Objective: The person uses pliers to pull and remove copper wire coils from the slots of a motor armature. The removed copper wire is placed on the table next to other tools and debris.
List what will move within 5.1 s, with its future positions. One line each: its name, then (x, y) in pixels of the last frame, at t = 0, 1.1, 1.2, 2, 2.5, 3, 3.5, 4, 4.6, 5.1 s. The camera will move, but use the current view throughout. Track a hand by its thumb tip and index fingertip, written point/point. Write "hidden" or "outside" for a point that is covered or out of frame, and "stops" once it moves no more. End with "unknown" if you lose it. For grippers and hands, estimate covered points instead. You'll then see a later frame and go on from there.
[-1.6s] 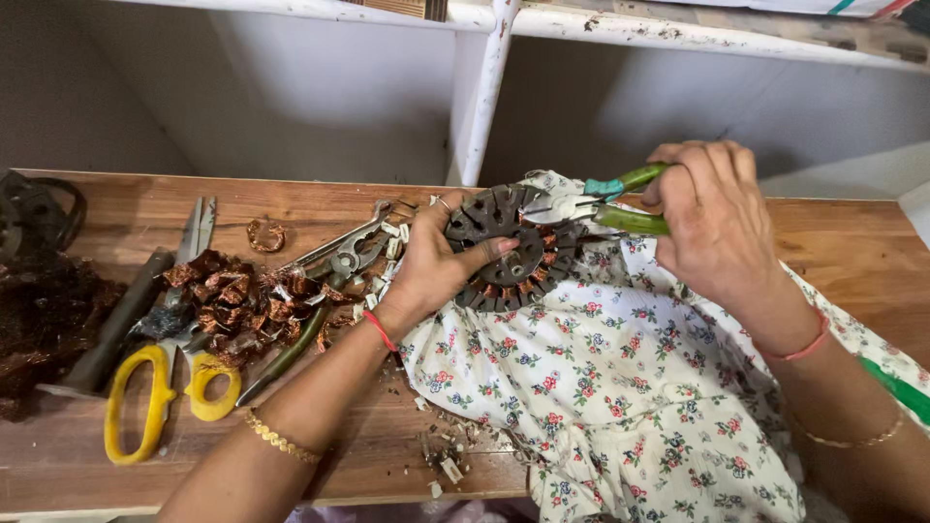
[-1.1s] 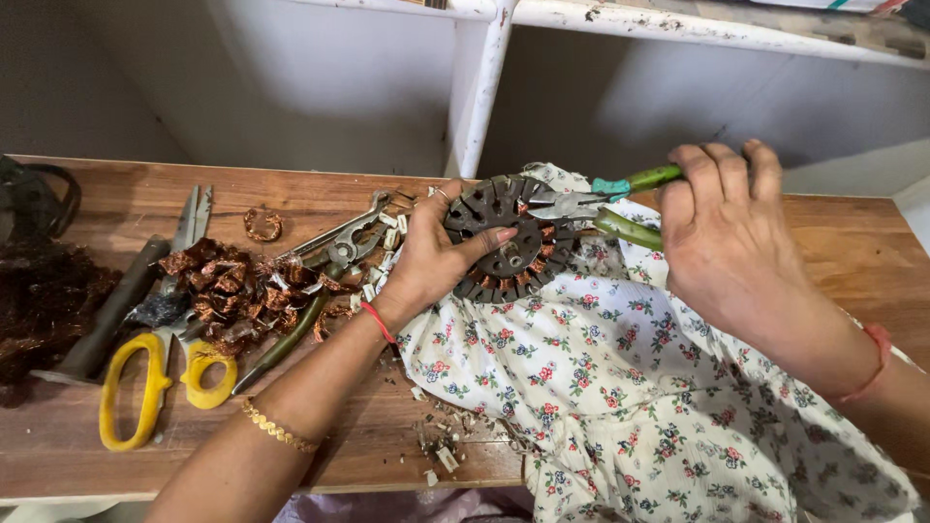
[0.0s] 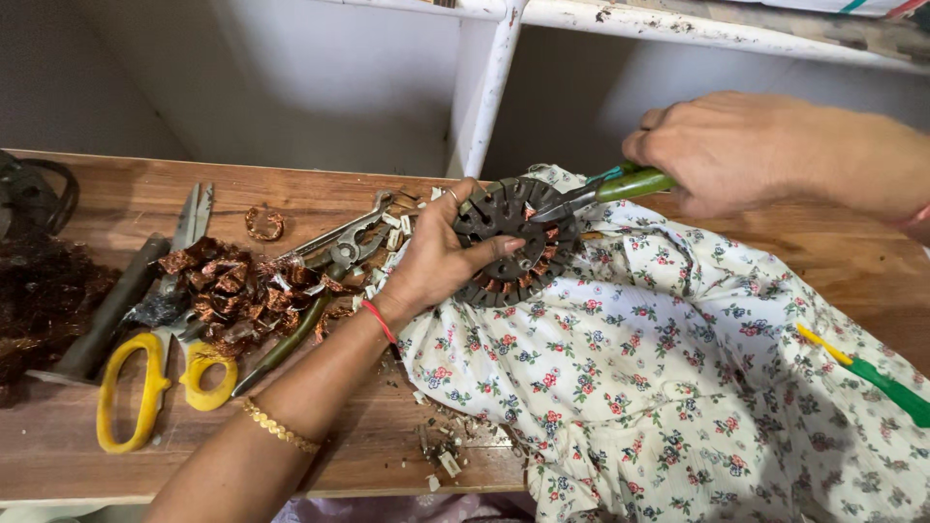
green-handled pliers: (610, 187) (614, 200) (615, 200) (634, 246) (612, 227) (608, 224) (608, 225) (676, 189) (627, 200) (623, 192)
small copper wire coil: (530, 212) (531, 222) (531, 222) (526, 217) (530, 215) (521, 231) hidden hidden (534, 239) (534, 239)
right hand: (694, 193)/(673, 171) (627, 177)/(634, 184) (630, 171)/(637, 171) (676, 309)/(629, 286) (693, 283)/(646, 233) (678, 247)/(643, 212) (627, 193)/(649, 194) (726, 191)/(715, 166) (665, 198)/(664, 172) (682, 203)/(654, 157)

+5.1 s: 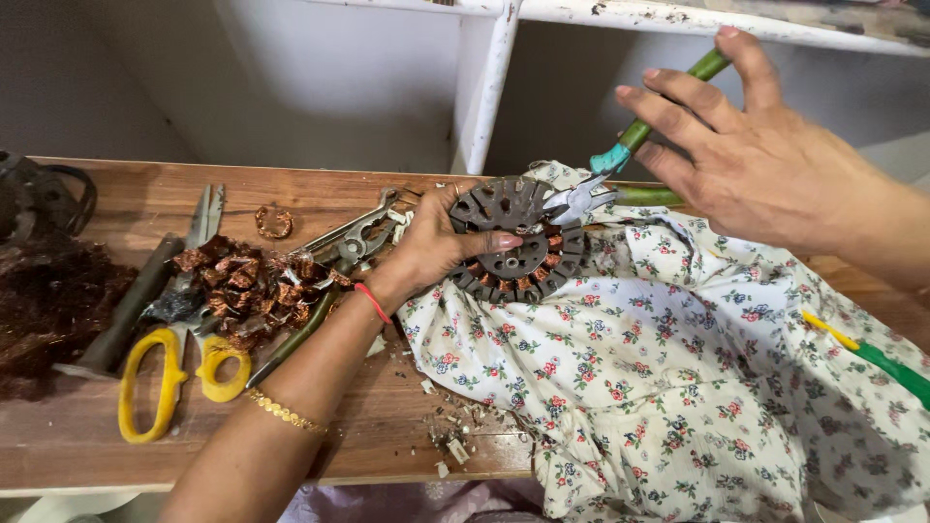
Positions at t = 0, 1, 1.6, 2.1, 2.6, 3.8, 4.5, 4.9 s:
green-handled pliers: (618, 179) (610, 187) (622, 188) (610, 202) (622, 191) (637, 203) (634, 229) (635, 208)
small copper wire coil: (533, 227) (533, 227) (531, 202) (526, 206) (534, 168) hidden hidden hidden
right hand: (675, 188)/(648, 143) (664, 179)/(640, 143) (705, 203)/(650, 180) (659, 223)/(641, 233) (687, 212)/(645, 178) (711, 220)/(682, 179) (707, 287)/(696, 248) (693, 240)/(675, 242)

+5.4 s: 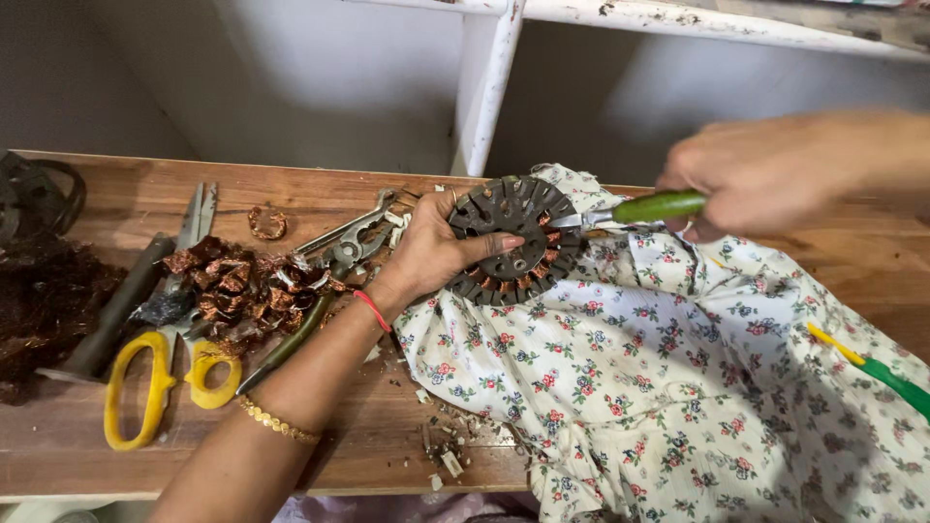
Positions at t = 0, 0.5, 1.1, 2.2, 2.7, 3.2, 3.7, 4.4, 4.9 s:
green-handled pliers: (631, 214) (642, 209) (640, 204) (627, 209) (625, 226) (623, 227) (629, 220) (626, 225) (603, 197)
right hand: (698, 240)/(706, 229) (707, 243)/(691, 236) (706, 237)/(699, 233) (661, 254)/(663, 234) (650, 254)/(637, 223) (642, 254)/(647, 229) (651, 255)/(679, 256) (650, 257)/(644, 224) (654, 177)/(658, 158)

